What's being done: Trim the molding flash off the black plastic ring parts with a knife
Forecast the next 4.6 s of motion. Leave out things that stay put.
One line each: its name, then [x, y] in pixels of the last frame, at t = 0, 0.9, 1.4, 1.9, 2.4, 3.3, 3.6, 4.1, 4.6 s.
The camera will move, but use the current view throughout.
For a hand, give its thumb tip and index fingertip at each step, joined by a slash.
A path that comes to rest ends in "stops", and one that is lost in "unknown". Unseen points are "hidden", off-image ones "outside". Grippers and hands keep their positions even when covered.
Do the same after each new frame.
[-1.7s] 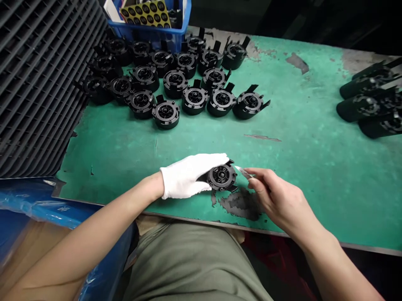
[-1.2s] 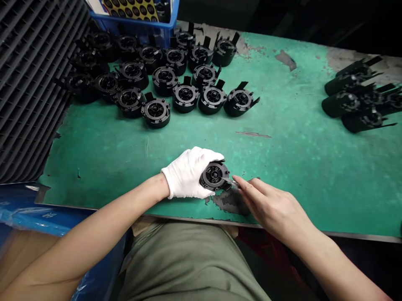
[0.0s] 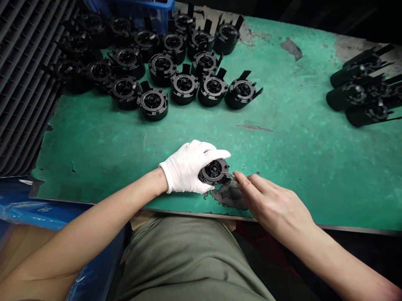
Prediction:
black plastic ring part: [215, 171] [214, 170] [213, 168] [206, 164] stops
slim metal utility knife: [234, 178] [232, 176] [232, 172] [234, 178] [227, 178] [227, 191] [235, 187] [222, 177] [220, 175]
left hand: [210, 182]/[227, 154] [210, 183]/[227, 153] [211, 181]/[225, 153] [213, 187]/[206, 146] [214, 183]/[213, 145] [218, 185]/[213, 147] [217, 181]/[208, 146] [215, 174]/[202, 149] [217, 172]/[205, 149]
right hand: [253, 190]/[236, 175] [256, 182]/[234, 173] [247, 174]/[235, 169] [237, 185]/[229, 175] [234, 185]/[228, 173] [229, 189]/[219, 172] [235, 191]/[228, 170] [224, 185]/[220, 168] [223, 183]/[217, 169]

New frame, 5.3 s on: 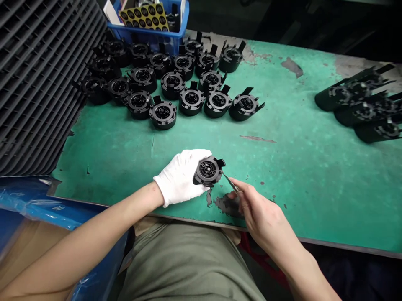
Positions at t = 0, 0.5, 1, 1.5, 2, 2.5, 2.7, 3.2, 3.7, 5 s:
black plastic ring part: [208, 171] [207, 174] [207, 173] [208, 174] [207, 174] [206, 173] [204, 163] [207, 171] stops
slim metal utility knife: [235, 188] [236, 184] [225, 178] [225, 177] [225, 177] [223, 176] [249, 165] [228, 176] [225, 175] [227, 172]
left hand: [208, 185]/[212, 157] [210, 202]/[199, 161] [206, 194]/[219, 160] [208, 194]/[221, 161] [208, 194]/[220, 161] [207, 195]/[218, 161] [213, 185]/[203, 147] [216, 189]/[207, 155] [215, 188]/[209, 155] [211, 186]/[212, 148]
right hand: [241, 196]/[231, 180] [238, 192]/[230, 178] [236, 186]/[228, 176] [241, 186]/[228, 178] [246, 187]/[229, 179] [239, 180]/[227, 176] [245, 173]/[238, 163] [235, 183]/[228, 172] [241, 180]/[230, 178] [242, 179]/[229, 167]

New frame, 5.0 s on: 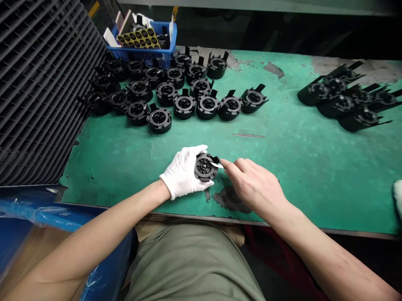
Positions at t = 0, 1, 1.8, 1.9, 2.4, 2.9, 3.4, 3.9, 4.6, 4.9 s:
black plastic ring part: [205, 166] [234, 177] [233, 178] [234, 177] [223, 181] [229, 184] [230, 185] [230, 184] [222, 176] [223, 176]
slim metal utility knife: [222, 166] [252, 184] [251, 181] [252, 181] [247, 186] [248, 188] [248, 186] [247, 186] [243, 181] [252, 182]
left hand: [208, 182]/[205, 146] [232, 196]/[250, 161] [231, 197]/[247, 163] [231, 198]/[247, 163] [228, 197]/[220, 172] [227, 198]/[242, 172] [231, 197]/[244, 173] [229, 196]/[244, 173] [225, 196]/[231, 159] [226, 195]/[229, 160]
right hand: [236, 172]/[223, 162] [264, 193]/[254, 184] [269, 182]/[251, 179] [268, 181]/[255, 179] [252, 193]/[247, 181] [263, 193]/[251, 183] [268, 192]/[253, 181] [271, 191]/[250, 182] [253, 184]/[243, 176] [256, 182]/[242, 178]

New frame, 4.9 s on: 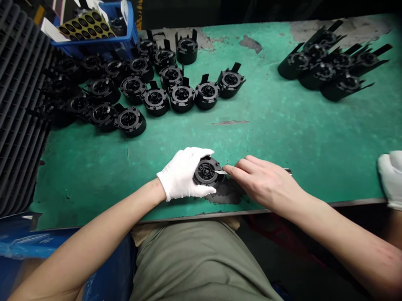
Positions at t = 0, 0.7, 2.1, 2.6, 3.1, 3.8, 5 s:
black plastic ring part: [207, 171] [207, 171] [227, 164] [228, 163] [226, 158] [249, 149] [250, 164]
slim metal utility knife: [237, 173] [253, 166] [248, 167] [261, 166] [257, 169] [274, 159] [256, 210]
left hand: [213, 191]/[212, 153] [212, 190]/[212, 154] [227, 180]/[236, 146] [227, 177]/[234, 154] [231, 177]/[230, 136] [250, 165]/[253, 144] [258, 186]/[256, 134]
right hand: [241, 173]/[227, 170] [239, 169]/[228, 166] [249, 170]/[245, 165] [256, 168]/[246, 168] [258, 176]/[247, 163] [256, 156]/[260, 125] [280, 152]/[238, 174]

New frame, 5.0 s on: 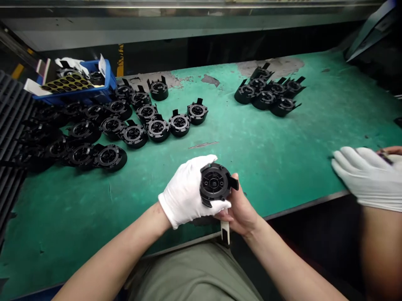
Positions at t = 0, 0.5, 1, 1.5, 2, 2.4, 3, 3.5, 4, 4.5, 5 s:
black plastic ring part: [216, 185] [193, 164] [191, 180] [200, 183] [198, 185] [198, 187] [197, 189] [196, 189] [197, 192] [220, 145] [231, 144]
slim metal utility knife: [225, 228] [248, 174] [233, 176] [225, 176] [235, 175] [233, 196] [225, 209] [222, 208] [219, 180] [223, 182] [223, 182]
left hand: [226, 203]/[215, 158] [201, 196]/[185, 150] [189, 200]/[182, 151] [205, 206]/[194, 161] [197, 204]/[199, 162] [206, 204]/[197, 163] [201, 197]/[194, 166] [203, 196]/[190, 166] [215, 218]/[183, 162] [182, 186]/[171, 163] [192, 192]/[180, 164]
right hand: [234, 173]/[210, 194] [232, 169]/[230, 158] [227, 178]/[225, 168] [225, 178]/[223, 173] [231, 176]/[233, 174] [228, 202]/[224, 190] [223, 217]/[211, 198] [224, 218]/[209, 199] [221, 190]/[213, 176] [208, 159]/[210, 133] [225, 148]/[224, 126]

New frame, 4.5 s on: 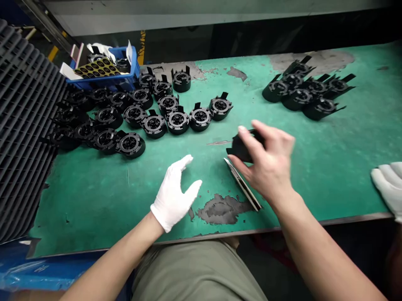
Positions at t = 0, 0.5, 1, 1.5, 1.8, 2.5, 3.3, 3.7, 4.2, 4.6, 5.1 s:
black plastic ring part: [246, 145] [261, 145] [208, 192] [209, 195] [210, 195] [194, 197] [180, 191] [187, 210] [197, 210] [201, 196] [204, 195]
slim metal utility knife: [242, 184] [242, 184] [242, 184] [242, 184] [242, 184] [242, 184] [234, 175] [236, 175] [253, 184] [248, 216] [237, 213]
left hand: [199, 182]/[191, 158] [210, 191]/[201, 160] [226, 215]/[209, 182] [226, 220]/[209, 188] [227, 227]/[212, 177] [210, 227]/[193, 172] [193, 210]/[171, 172] [178, 233]/[175, 179] [199, 223]/[207, 196] [208, 223]/[201, 178] [210, 207]/[206, 181]
right hand: [230, 159]/[237, 132] [254, 149]/[254, 126] [225, 176]/[204, 182] [224, 180]/[206, 182] [226, 179]/[206, 181] [203, 176]/[189, 182] [223, 176]/[227, 171] [235, 181]/[240, 179] [245, 191]/[249, 177] [243, 221]/[235, 202] [240, 220]/[228, 202]

